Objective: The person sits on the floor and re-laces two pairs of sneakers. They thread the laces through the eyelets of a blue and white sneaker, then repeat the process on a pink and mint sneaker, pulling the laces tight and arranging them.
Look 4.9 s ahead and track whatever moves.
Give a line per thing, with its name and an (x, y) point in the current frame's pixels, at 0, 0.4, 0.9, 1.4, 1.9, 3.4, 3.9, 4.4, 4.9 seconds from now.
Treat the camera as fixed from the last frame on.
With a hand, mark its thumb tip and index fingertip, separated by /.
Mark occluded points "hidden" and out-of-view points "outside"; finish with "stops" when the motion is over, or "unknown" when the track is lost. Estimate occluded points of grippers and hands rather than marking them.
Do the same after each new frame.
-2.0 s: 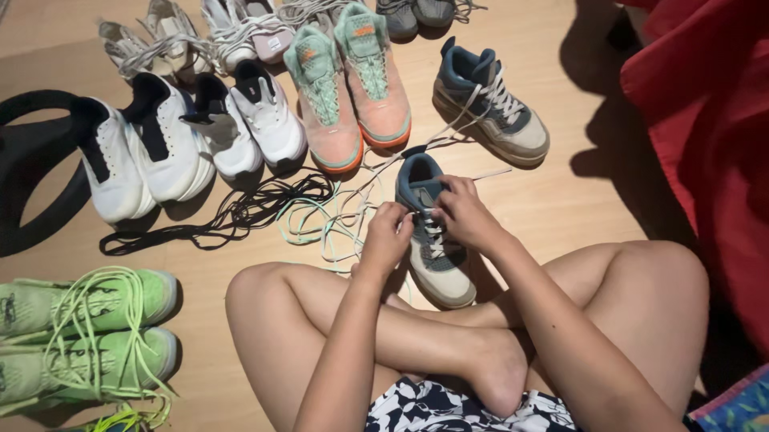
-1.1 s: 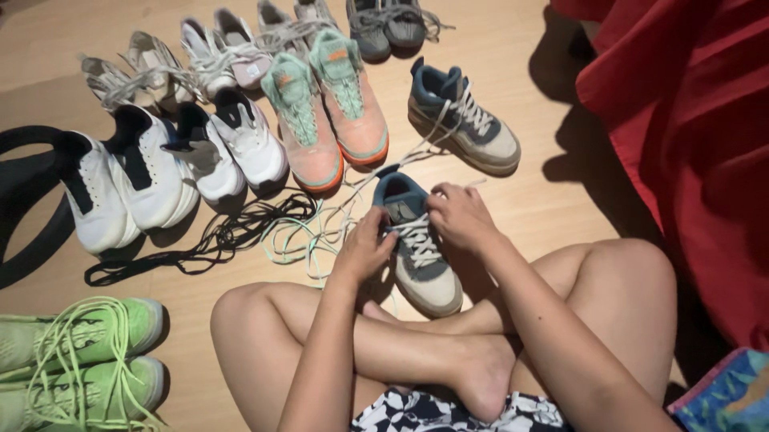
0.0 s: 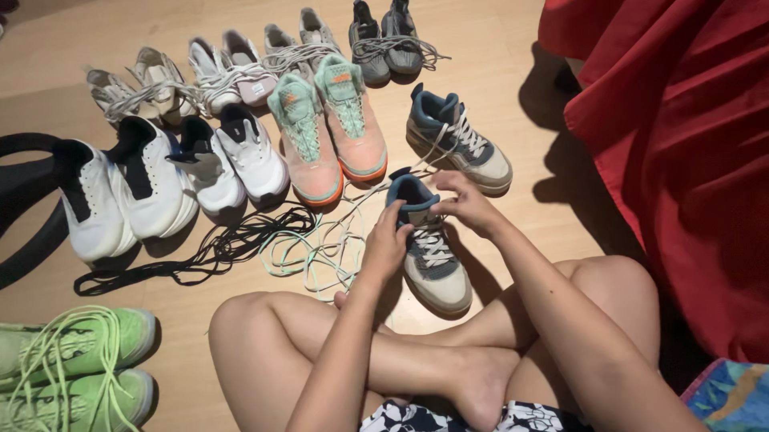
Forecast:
left hand: (410, 226)/(401, 202) (406, 214)/(404, 203) (401, 231)/(388, 223) (456, 236)/(450, 220) (409, 212)/(432, 228) (422, 240)/(421, 221) (430, 238)/(434, 245) (426, 229)/(431, 239) (391, 224)/(393, 220)
right hand: (434, 208)/(431, 184) (440, 213)/(446, 218) (456, 218)/(454, 230) (448, 218)/(443, 226) (463, 235)/(462, 247) (458, 225)/(462, 198) (444, 239)/(436, 233) (435, 245)/(440, 216) (467, 245)/(467, 231)

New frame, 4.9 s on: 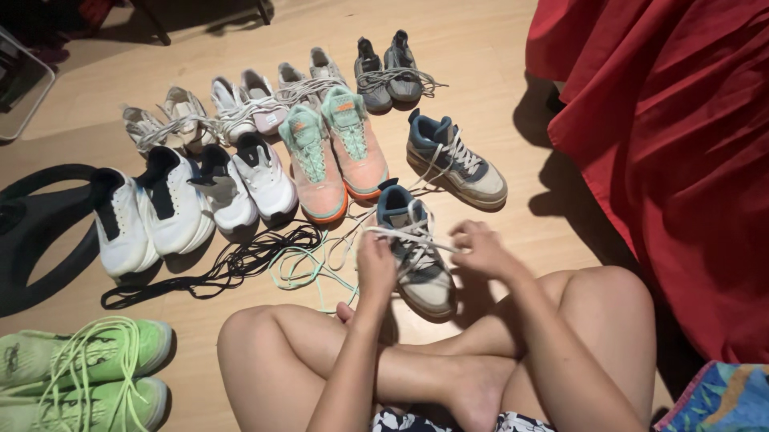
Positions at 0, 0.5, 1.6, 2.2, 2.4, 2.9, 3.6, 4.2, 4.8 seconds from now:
left hand: (381, 238)/(384, 234) (346, 247)/(350, 250) (377, 233)/(375, 235) (415, 230)/(419, 225) (415, 232)/(400, 217) (409, 246)/(414, 237) (379, 223)/(374, 227) (337, 224)/(341, 224) (399, 239)/(385, 206)
right hand: (456, 258)/(456, 245) (581, 191)/(564, 181) (454, 228)/(453, 230) (419, 225)/(414, 211) (417, 230)/(410, 228) (421, 221)/(423, 218) (433, 218)/(427, 213) (472, 210)/(470, 209) (435, 259)/(438, 264)

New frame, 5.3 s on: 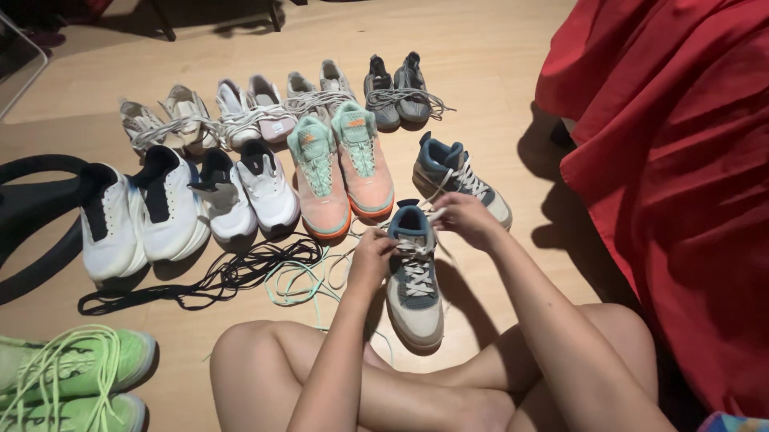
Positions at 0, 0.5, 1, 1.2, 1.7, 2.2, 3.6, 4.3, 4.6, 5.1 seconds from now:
left hand: (396, 250)/(396, 241) (388, 236)/(385, 231) (391, 236)/(397, 216) (403, 235)/(402, 225) (398, 237)/(392, 233) (399, 242)/(396, 234) (396, 242)/(393, 233) (397, 242)/(400, 219) (400, 245)/(402, 226) (398, 241)/(400, 228)
right hand: (442, 212)/(437, 209) (433, 230)/(431, 227) (426, 212)/(423, 209) (419, 220)/(418, 215) (425, 240)/(423, 232) (425, 257)/(424, 251) (423, 237)/(419, 226) (431, 238)/(425, 233) (424, 210)/(422, 204) (437, 240)/(429, 224)

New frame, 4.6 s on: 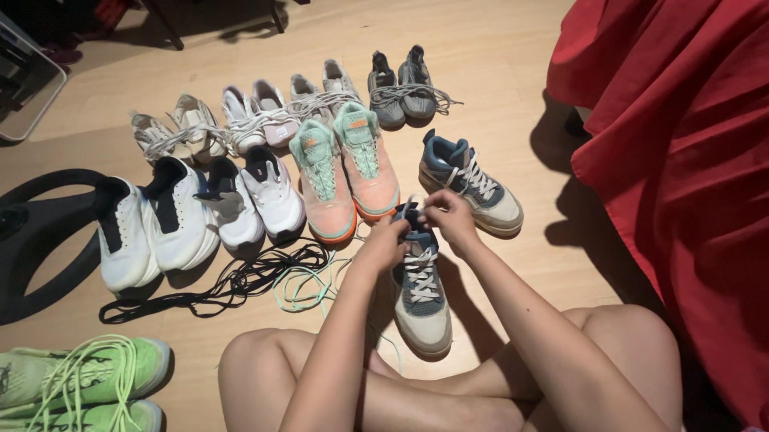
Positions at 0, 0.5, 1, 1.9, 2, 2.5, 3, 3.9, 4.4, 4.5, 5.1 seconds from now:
blue and white sneaker with white laces: (471, 187) (471, 187) (471, 187) (471, 187) (471, 187) (470, 179) (477, 207) (504, 244) (510, 246) (514, 244) (512, 253)
left hand: (407, 249)/(407, 230) (404, 244)/(406, 232) (407, 246)/(404, 229) (408, 260)/(405, 234) (413, 255)/(413, 240) (415, 228)/(410, 205) (484, 206)/(448, 190) (497, 274)/(519, 281) (500, 242)/(506, 256) (517, 248)/(527, 264) (531, 276)/(517, 278)
right hand: (430, 212)/(428, 206) (444, 244)/(435, 227) (433, 236)/(428, 235) (424, 257)/(417, 241) (422, 258)/(417, 241) (475, 202)/(480, 191) (476, 240)/(503, 208) (530, 239)/(520, 236) (500, 310)/(511, 324) (496, 318)/(497, 330) (522, 249)/(516, 253)

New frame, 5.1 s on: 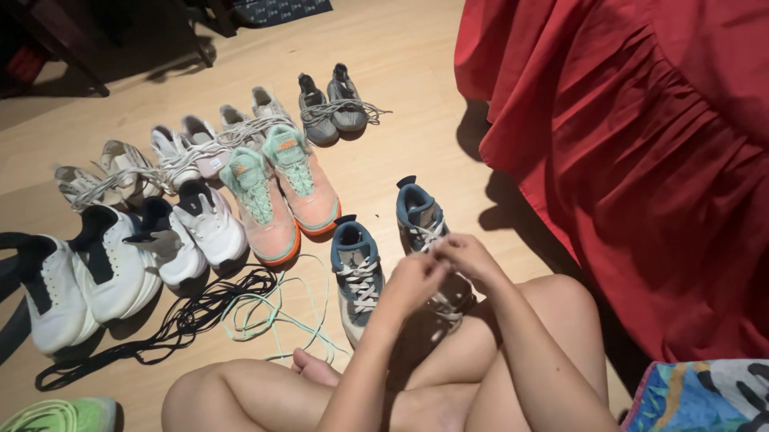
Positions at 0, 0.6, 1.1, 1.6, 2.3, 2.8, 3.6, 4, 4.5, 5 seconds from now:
left hand: (443, 268)/(434, 272) (441, 244)/(438, 245) (430, 242)/(437, 235) (428, 230)/(426, 224) (365, 218)/(374, 227) (401, 223)/(395, 206) (391, 211)/(399, 216) (380, 212)/(383, 220) (429, 224)/(422, 219) (427, 227)/(425, 225)
right hand: (435, 244)/(432, 249) (447, 272)/(449, 281) (444, 214)/(433, 213) (433, 227)/(429, 226) (523, 178)/(517, 171) (474, 224)/(478, 205) (476, 234)/(473, 242) (490, 242)/(488, 249) (431, 223)/(429, 205) (434, 211)/(432, 218)

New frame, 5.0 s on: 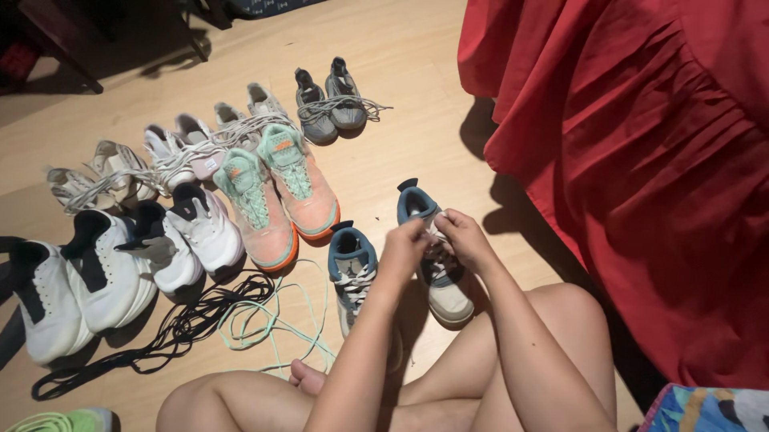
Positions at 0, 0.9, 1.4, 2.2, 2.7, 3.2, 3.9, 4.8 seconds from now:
blue and white sneaker with white laces: (436, 256) (438, 255) (436, 255) (431, 255) stops
left hand: (429, 237)/(426, 235) (375, 217)/(374, 224) (401, 236)/(394, 238) (408, 240)/(402, 233) (398, 223)/(400, 219) (398, 215)/(399, 209) (407, 225)/(406, 215) (414, 235)/(409, 220)
right hand: (436, 219)/(433, 226) (470, 210)/(464, 217) (476, 211)/(471, 214) (454, 230)/(446, 224) (442, 208)/(437, 206) (432, 198)/(432, 194) (422, 213)/(416, 205) (443, 195)/(446, 186)

